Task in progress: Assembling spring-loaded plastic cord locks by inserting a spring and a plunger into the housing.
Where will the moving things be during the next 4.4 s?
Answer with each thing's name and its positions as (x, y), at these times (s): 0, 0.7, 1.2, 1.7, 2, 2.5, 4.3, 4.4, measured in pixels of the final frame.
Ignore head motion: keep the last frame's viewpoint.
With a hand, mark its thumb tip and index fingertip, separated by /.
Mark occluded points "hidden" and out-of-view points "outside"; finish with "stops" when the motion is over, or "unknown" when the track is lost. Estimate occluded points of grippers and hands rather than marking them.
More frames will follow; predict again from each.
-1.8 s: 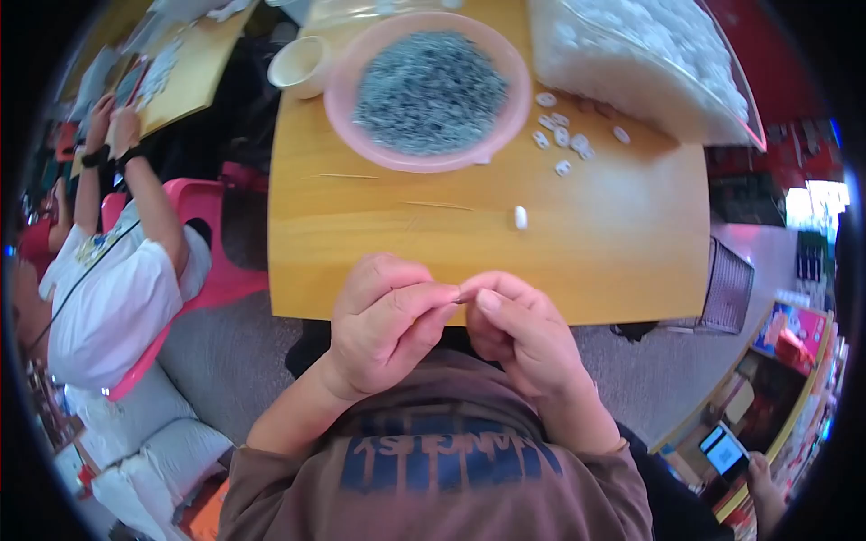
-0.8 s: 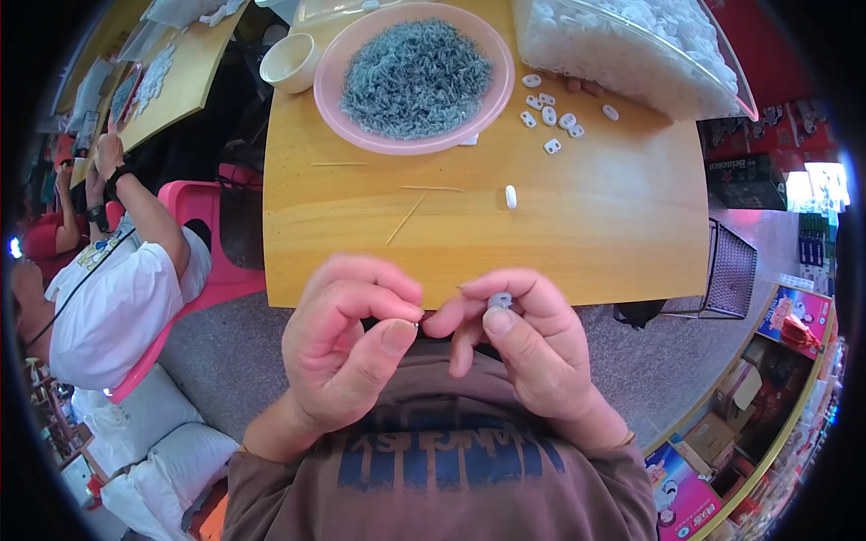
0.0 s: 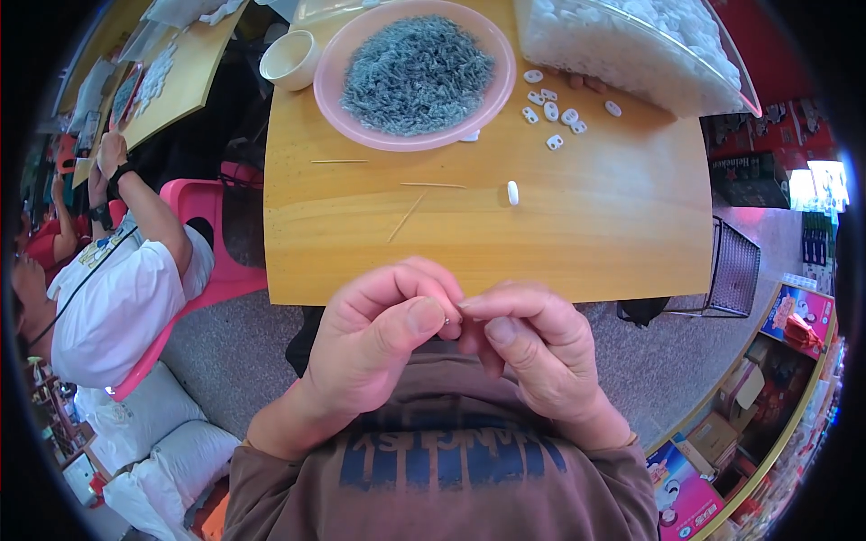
white two-hole plastic plunger: (490, 326) (475, 339) hidden hidden hidden (476, 320) (481, 328) (482, 328)
small metal spring: (448, 321) hidden hidden (470, 324) hidden hidden (459, 313) (460, 313)
left hand: (428, 310)/(450, 318) (451, 329)/(447, 310) (457, 332)/(468, 315) (460, 328)/(473, 304) (440, 326)/(462, 312) (440, 320)/(443, 311) (442, 309)/(445, 295) (442, 311)/(446, 295)
right hand: (491, 325)/(466, 299) (489, 331)/(464, 324) (487, 321)/(469, 323) (488, 320)/(481, 316) (488, 315)/(479, 310) (485, 324)/(472, 298) (500, 337)/(494, 312) (499, 337)/(494, 312)

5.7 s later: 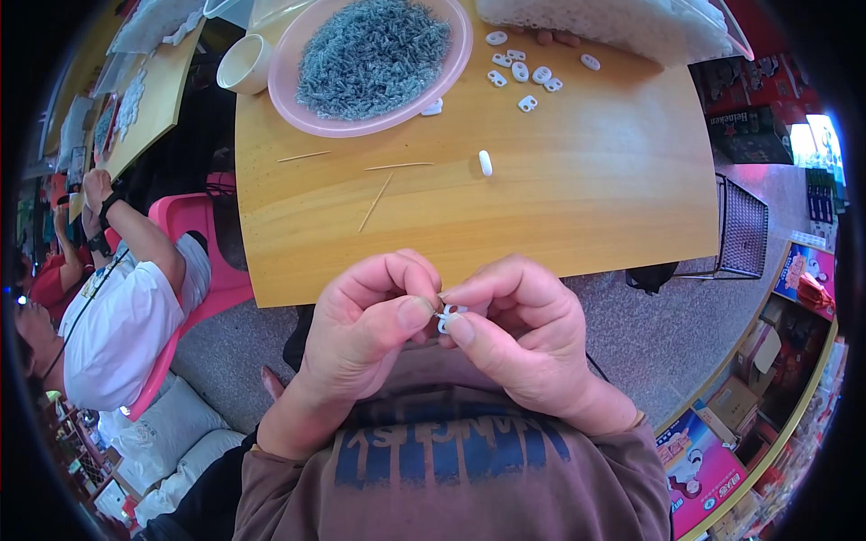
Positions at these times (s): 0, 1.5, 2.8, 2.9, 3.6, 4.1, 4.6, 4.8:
white two-hole plastic plunger: (448, 319) (438, 322) (437, 328) (436, 328) (446, 304) (430, 271) (408, 272) (411, 285)
small metal spring: (437, 314) hidden hidden hidden (446, 291) (434, 264) (426, 270) (434, 288)
white oval cord lock housing: (484, 164) (484, 164) (484, 164) (484, 164) (484, 164) (484, 164) (472, 169) (486, 241)
left hand: (420, 307)/(425, 303) (416, 319)/(417, 303) (428, 321)/(421, 311) (423, 322)/(420, 309) (439, 324)/(436, 301) (421, 279)/(427, 263) (401, 279)/(412, 260) (411, 294)/(417, 274)
right hand: (456, 326)/(455, 302) (458, 325)/(446, 302) (455, 330)/(450, 316) (454, 332)/(447, 315) (467, 318)/(469, 290) (481, 260)/(491, 231) (487, 173)/(481, 161) (512, 219)/(479, 202)

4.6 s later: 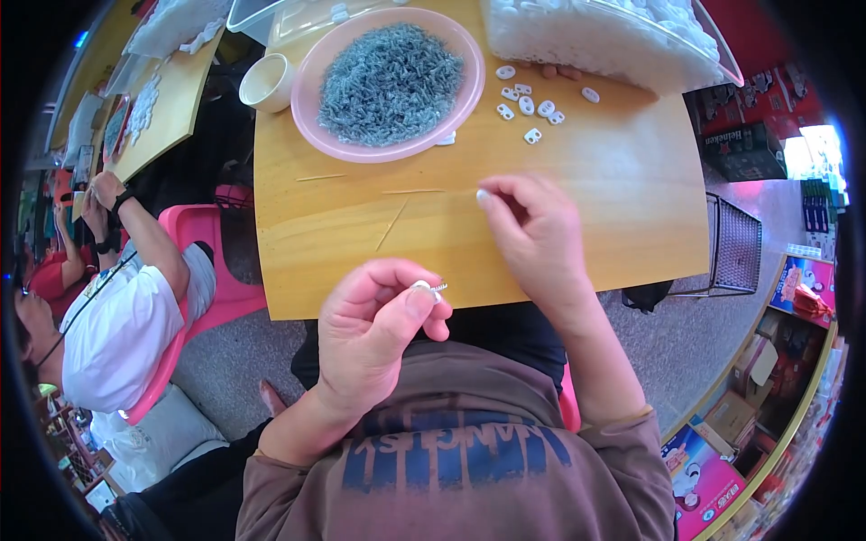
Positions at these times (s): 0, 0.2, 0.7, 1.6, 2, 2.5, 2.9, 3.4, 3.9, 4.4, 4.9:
white two-hole plastic plunger: (424, 288) (428, 299) (446, 303) (457, 308) (457, 306) (458, 301) (462, 301) (466, 303) (471, 302) (481, 309) (483, 314)
small metal spring: (440, 287) (448, 302) (468, 304) (477, 311) (476, 306) (474, 304) hidden hidden hidden hidden hidden
white oval cord lock housing: (482, 196) (499, 261) (501, 293) (503, 302) (499, 304) (496, 299) (497, 299) (498, 301) (495, 301) (503, 296) (503, 298)
left hand: (418, 294)/(427, 277) (428, 307)/(433, 289) (447, 309)/(450, 294) (455, 314)/(460, 301) (457, 311)/(461, 299) (458, 310)/(461, 300) (461, 309)/(466, 297) (467, 314)/(468, 297) (468, 318)/(457, 289) (474, 332)/(468, 287) (474, 332)/(471, 285)
right hand: (493, 199)/(488, 188) (519, 241)/(489, 226) (523, 279)/(499, 262) (515, 299)/(497, 282) (506, 306)/(493, 285) (510, 301)/(489, 282) unknown

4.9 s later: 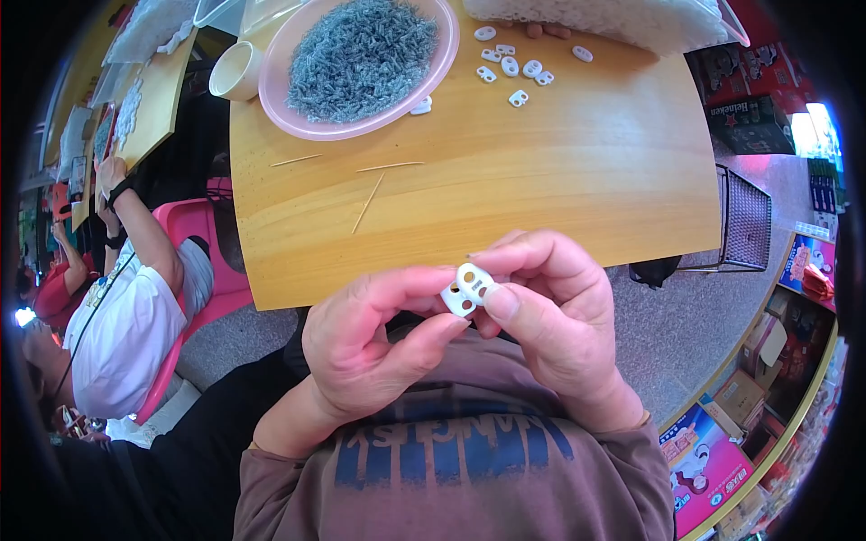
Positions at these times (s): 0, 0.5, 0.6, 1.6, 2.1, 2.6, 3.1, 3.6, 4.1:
white two-hole plastic plunger: (459, 300) (461, 297) (459, 296) (464, 299) (468, 294) (461, 314) (456, 326) stops
white oval cord lock housing: (476, 283) (477, 279) (475, 278) (477, 279) (477, 276) (472, 295) (463, 308) (459, 307) (454, 313)
left hand: (453, 320)/(446, 268) (467, 319)/(459, 263) (467, 316)/(457, 258) (469, 312)/(466, 267) (478, 307)/(480, 267) (477, 333)/(463, 281) (461, 340)/(457, 277) (462, 337)/(456, 281) (460, 343)/(448, 290)
right hand: (501, 294)/(485, 262) (499, 287)/(487, 260) (499, 283)/(484, 260) (497, 286)/(487, 267) (497, 284)/(488, 266) (499, 297)/(486, 275) (488, 327)/(477, 295) (484, 329)/(475, 298) (482, 336)/(471, 304)

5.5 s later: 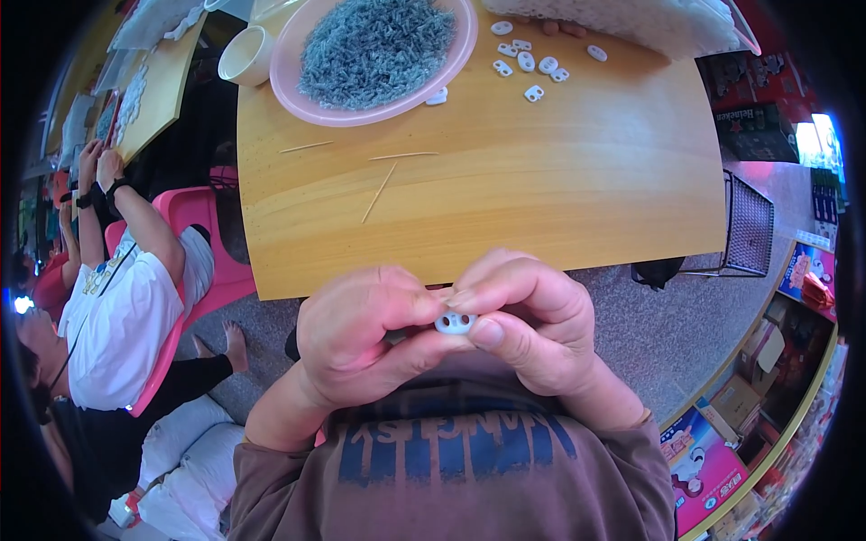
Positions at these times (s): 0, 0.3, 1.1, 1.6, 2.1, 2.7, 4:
white two-hole plastic plunger: (455, 327) (456, 333) (454, 325) (458, 301) (384, 154) hidden hidden
white oval cord lock housing: (455, 321) (456, 320) (454, 309) (457, 288) (381, 142) hidden hidden
assembled white cord lock: (437, 96) (437, 96) (437, 96) (437, 96) (437, 96) (437, 96) (454, 258)
left hand: (460, 341)/(437, 307) (461, 340)/(443, 301) (462, 339)/(447, 289) (461, 314)/(452, 277) (381, 161)/(372, 122) outside (421, 277)/(426, 256)
right hand: (481, 332)/(465, 310) (481, 336)/(464, 311) (489, 311)/(466, 298) (490, 289)/(470, 274) (500, 236)/(489, 209) (493, 220)/(486, 208) (475, 279)/(465, 254)

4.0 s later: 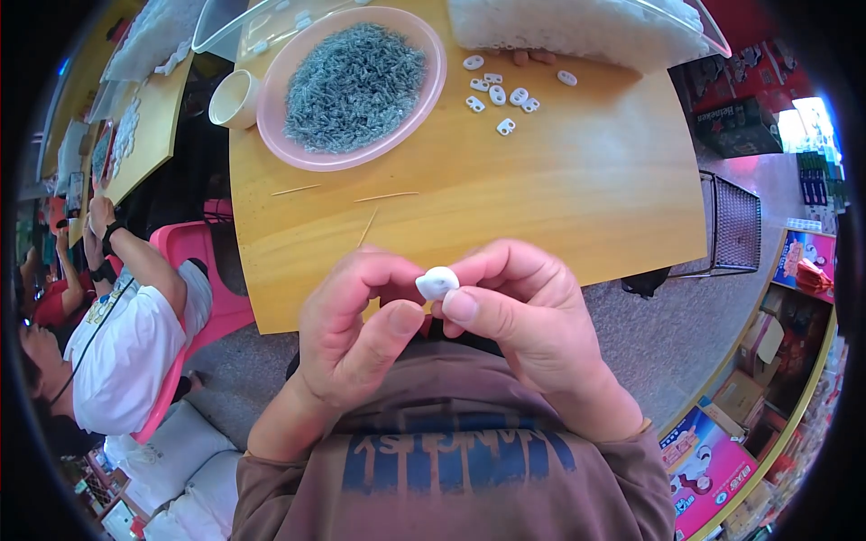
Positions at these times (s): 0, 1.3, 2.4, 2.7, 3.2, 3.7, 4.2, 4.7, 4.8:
assembled white cord lock: (437, 283) (421, 251) hidden hidden hidden hidden hidden hidden hidden
white two-hole plastic plunger: (506, 127) (506, 127) (525, 148) (562, 202) (531, 244) (523, 172) stops
white two-hole plastic plunger: (475, 104) (475, 104) (482, 124) (484, 129) (458, 179) (431, 234) (420, 269) (418, 252) (423, 239)
white oval cord lock housing: (497, 95) (497, 95) (497, 95) (497, 95) (497, 95) (497, 95) (494, 98) (491, 116) (491, 116)
left hand: (412, 300)/(416, 280) (392, 240)/(399, 259) (491, 151)/(498, 119) (476, 166)/(487, 138) (465, 200)/(462, 191) (419, 243)/(422, 239) (411, 276)/(409, 267) (407, 260)/(396, 238) (408, 251)/(391, 222)
right hand: (461, 300)/(451, 278) (471, 270)/(454, 236) (529, 161)/(532, 156) (576, 206)/(562, 189) (546, 250)/(539, 227) (567, 155)/(571, 143) (501, 108)/(505, 100) (459, 212)/(454, 192) (439, 244)/(429, 230)

